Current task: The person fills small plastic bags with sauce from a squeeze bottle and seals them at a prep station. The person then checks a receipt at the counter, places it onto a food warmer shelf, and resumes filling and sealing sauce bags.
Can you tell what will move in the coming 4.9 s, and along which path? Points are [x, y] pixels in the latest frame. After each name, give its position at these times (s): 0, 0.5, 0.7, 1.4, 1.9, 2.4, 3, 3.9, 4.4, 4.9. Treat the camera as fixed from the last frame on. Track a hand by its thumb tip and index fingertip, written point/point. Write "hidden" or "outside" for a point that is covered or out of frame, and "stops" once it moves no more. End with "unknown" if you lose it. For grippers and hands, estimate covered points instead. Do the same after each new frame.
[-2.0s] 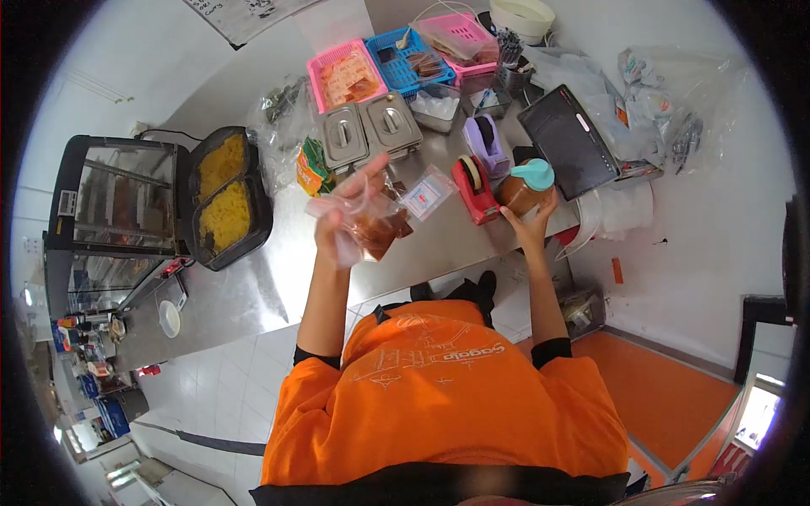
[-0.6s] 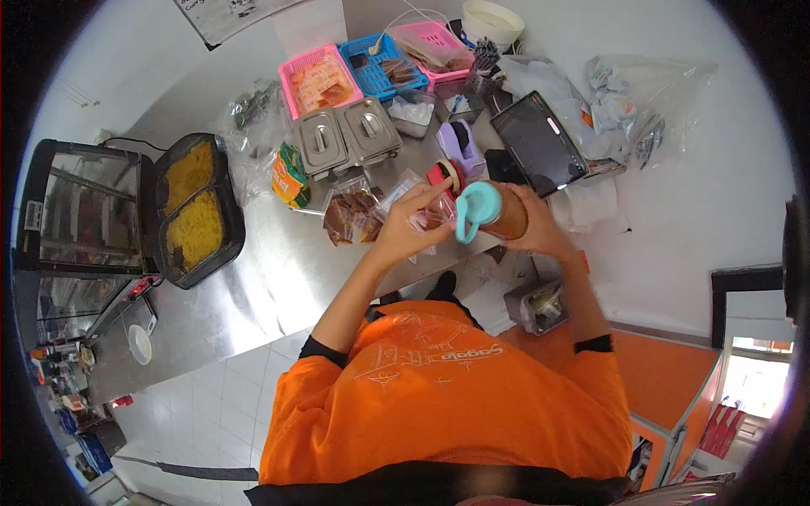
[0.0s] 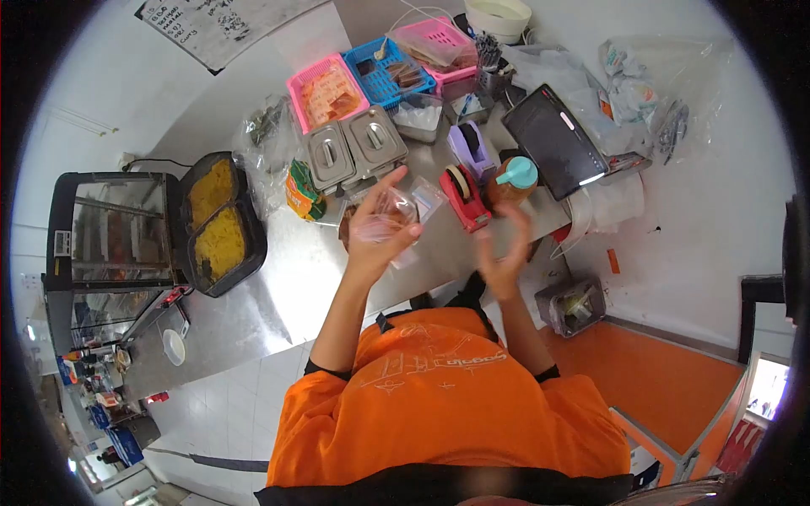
small clear zip bag for sauce: [391, 219] [386, 250] [365, 253] [363, 263] [350, 240] hidden hidden hidden hidden hidden
small clear zip bag for sauce: hidden hidden hidden hidden hidden [422, 264] [516, 246] [566, 246] [506, 245] [493, 256]
bunch of empty clear zip bags: [377, 235] [352, 257] [340, 264] [332, 277] [331, 272] [382, 284] [496, 268] [555, 275] [504, 262] [490, 271]
left hand: [423, 230]/[401, 174] [385, 250]/[379, 235] [367, 255]/[362, 245] [338, 265]/[338, 259] [324, 258]/[328, 247] [402, 266]/[405, 264] [518, 257]/[515, 264] [561, 273]/[562, 253] [526, 251]/[509, 226] [510, 258]/[491, 235]
right hand: [476, 233]/[503, 209] [396, 247]/[393, 238] [376, 250]/[375, 243] [373, 255]/[373, 251] [348, 255]/[353, 256] [418, 256]/[426, 253] [517, 256]/[516, 262] [569, 241]/[581, 220] [518, 212]/[545, 164] [506, 219]/[517, 173]

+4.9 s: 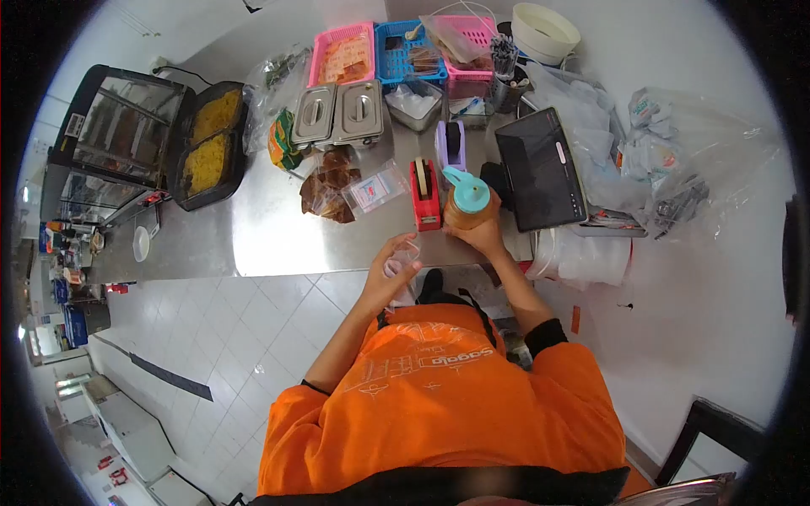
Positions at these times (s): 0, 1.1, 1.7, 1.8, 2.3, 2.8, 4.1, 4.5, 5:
sauce squeeze bottle with teal cap: [468, 204] [572, 190] [579, 193] [577, 193] [554, 188] [493, 202] [477, 201] stops
small clear zip bag for sauce: [405, 257] [442, 274] [439, 273] [439, 272] [431, 261] [413, 230] [291, 211] [286, 202] hidden
bunch of empty clear zip bags: [395, 271] [413, 278] [411, 268] [410, 268] [403, 259] [374, 241] [275, 220] [245, 214] [272, 232]
left hand: [420, 265]/[414, 236] [448, 284]/[467, 248] [442, 268]/[469, 244] [441, 268]/[468, 244] [432, 255]/[457, 233] [387, 217]/[427, 174] [280, 218]/[280, 202] [237, 201]/[243, 198] [282, 216]/[298, 215]
right hand: [447, 228]/[477, 186] [560, 208]/[528, 201] [571, 210]/[535, 200] [570, 209]/[533, 197] [562, 204]/[523, 180] [467, 213]/[516, 188] [295, 203]/[299, 200] [281, 203]/[289, 202] [313, 216]/[319, 218]

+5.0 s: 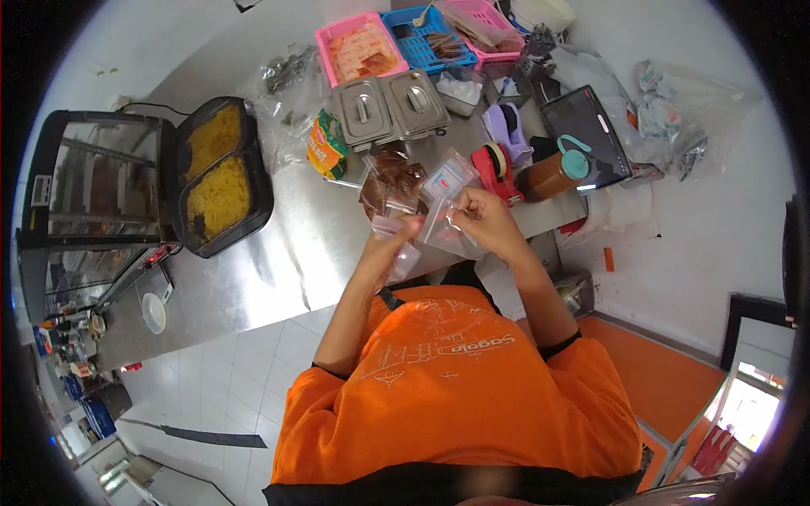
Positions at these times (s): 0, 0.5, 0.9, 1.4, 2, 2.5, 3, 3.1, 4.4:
sauce squeeze bottle with teal cap: [552, 175] [552, 175] [552, 175] [552, 175] [551, 158] [636, 152] [668, 159] [669, 161] [568, 172]
small clear zip bag for sauce: [449, 229] [488, 217] [556, 205] [604, 225] [559, 224] [600, 233] [609, 244] [609, 244] [599, 222]
bunch of empty clear zip bags: [396, 247] [463, 228] [539, 223] [597, 244] [557, 239] [590, 251] [596, 257] [594, 255] [583, 233]
left hand: [414, 225]/[420, 221] [490, 229]/[486, 227] [551, 218]/[543, 216] [602, 247]/[610, 223] [579, 239]/[562, 206] [616, 253]/[603, 218] [627, 245]/[621, 212] [623, 243]/[619, 211] [604, 213]/[604, 191]
right hand: [449, 218]/[458, 218] [493, 222]/[495, 218] [564, 209]/[569, 214] [598, 222]/[615, 203] [544, 178]/[567, 144] [633, 167]/[644, 173] [662, 172]/[668, 185] [663, 173]/[670, 184] [562, 189]/[589, 157]

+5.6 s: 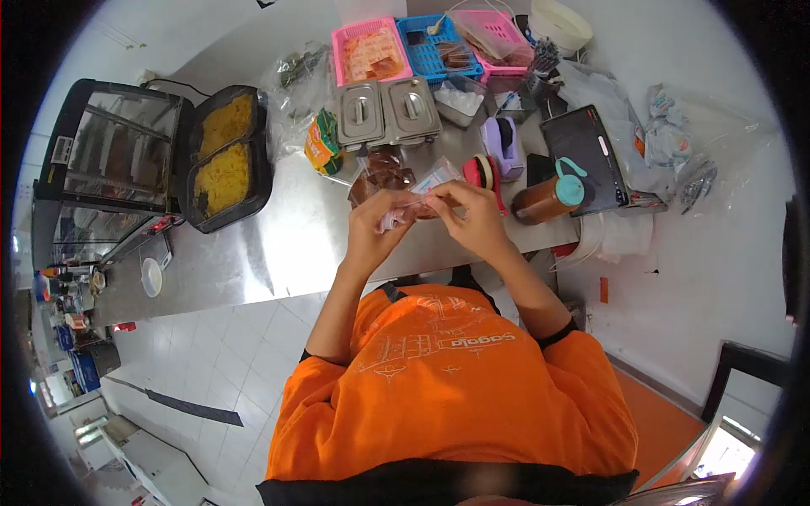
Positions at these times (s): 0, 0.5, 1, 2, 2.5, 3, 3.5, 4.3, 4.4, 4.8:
small clear zip bag for sauce: [423, 207] [387, 219] [428, 191] hidden hidden hidden hidden hidden hidden hidden
bunch of empty clear zip bags: [391, 220] [360, 230] [302, 228] [511, 341] [530, 464] [521, 481] [504, 501] [523, 474] stops
small clear zip bag for sauce: hidden hidden hidden [554, 354] [537, 473] [550, 476] [512, 504] [520, 476] stops
left hand: [413, 213]/[411, 198] [374, 220]/[377, 210] [293, 208]/[304, 204] [523, 361]/[522, 357] [524, 474]/[521, 470] [527, 481]/[536, 483] [499, 502]/[519, 505] [542, 470]/[516, 474] stops
right hand: [433, 201]/[433, 194] [393, 216]/[395, 209] [449, 172]/[448, 172] [539, 367]/[555, 373] [523, 482]/[521, 476] [538, 487]/[542, 493] [513, 502]/[528, 504] outside outside outside

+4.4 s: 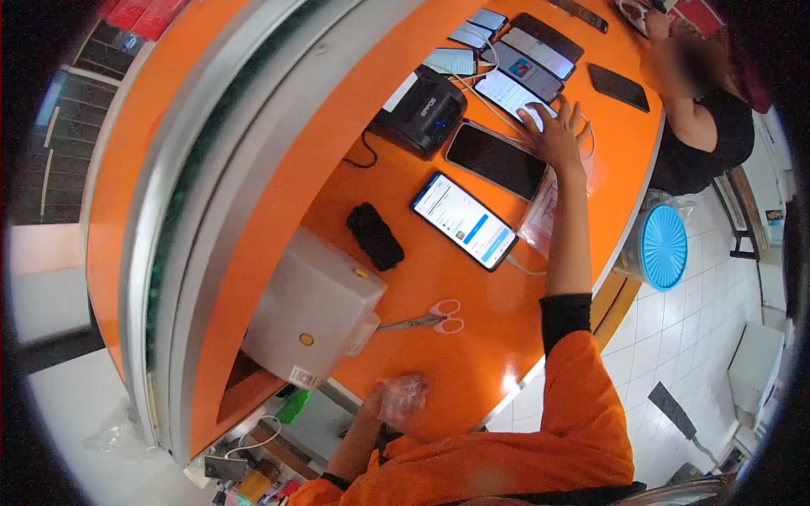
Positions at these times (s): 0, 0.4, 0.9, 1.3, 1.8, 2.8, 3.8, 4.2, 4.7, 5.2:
bunch of empty clear zip bags: [399, 402] [403, 400] [373, 440] [353, 464] [422, 408] [427, 400] [428, 409] hidden hidden hidden
small clear zip bag for sauce: [408, 393] [413, 393] [380, 433] [358, 457] [429, 399] [437, 394] [437, 401] hidden hidden hidden
printed paper receipt: [400, 91] [400, 91] [400, 91] [400, 91] [400, 91] [400, 91] hidden hidden [490, 91] [491, 71]
left hand: [372, 380]/[419, 376] [381, 379]/[422, 374] [382, 399]/[414, 379] [337, 455]/[357, 437] [429, 412]/[438, 382] [444, 399]/[451, 380] [447, 407]/[456, 371] [469, 339]/[474, 295] [466, 147]/[430, 106] [466, 162]/[412, 117]
right hand: [521, 116]/[535, 103] [531, 115]/[544, 98] [324, 490]/[301, 482] [446, 388]/[424, 363] [672, 166]/[645, 148] [658, 153]/[641, 158] [435, 112]/[434, 101] [391, 95]/[404, 60] [534, 100]/[545, 101] [545, 96]/[550, 89]

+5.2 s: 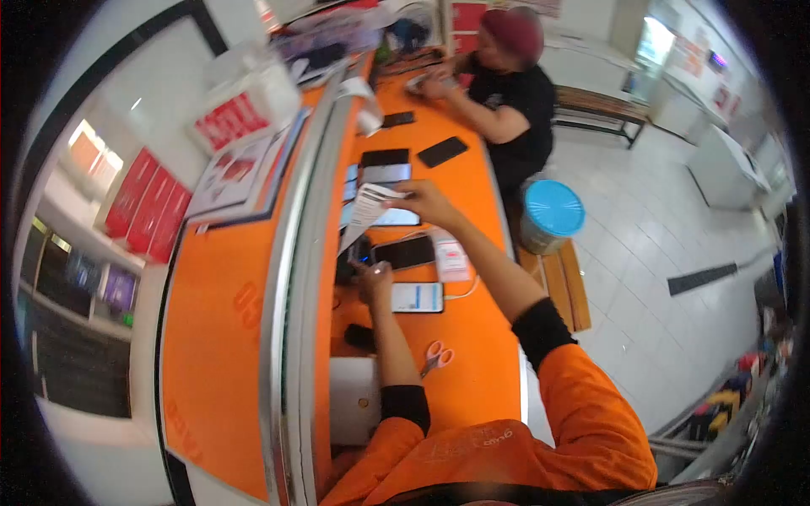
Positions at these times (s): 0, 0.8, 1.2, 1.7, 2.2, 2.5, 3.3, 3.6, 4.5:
bunch of empty clear zip bags: hidden hidden [510, 293] [495, 496] outside outside outside hidden hidden
small clear zip bag for sauce: hidden hidden [525, 318] [498, 428] outside outside outside hidden hidden
printed paper receipt: [363, 215] [427, 297] [634, 266] [586, 445] outside outside [450, 499] [435, 466] [362, 443]
left hand: [386, 265]/[344, 261] [373, 267]/[360, 261] [535, 291]/[540, 259] [565, 475]/[568, 443] outside outside outside/[339, 489] [473, 476]/[458, 447] [373, 449]/[386, 418]
right hand: [389, 209]/[390, 203] [484, 298]/[486, 287] [643, 240]/[639, 186] [569, 465]/[604, 391] outside/[538, 466] [535, 489]/[520, 473] [519, 474]/[502, 462] [499, 465]/[488, 455] [490, 413]/[482, 403]

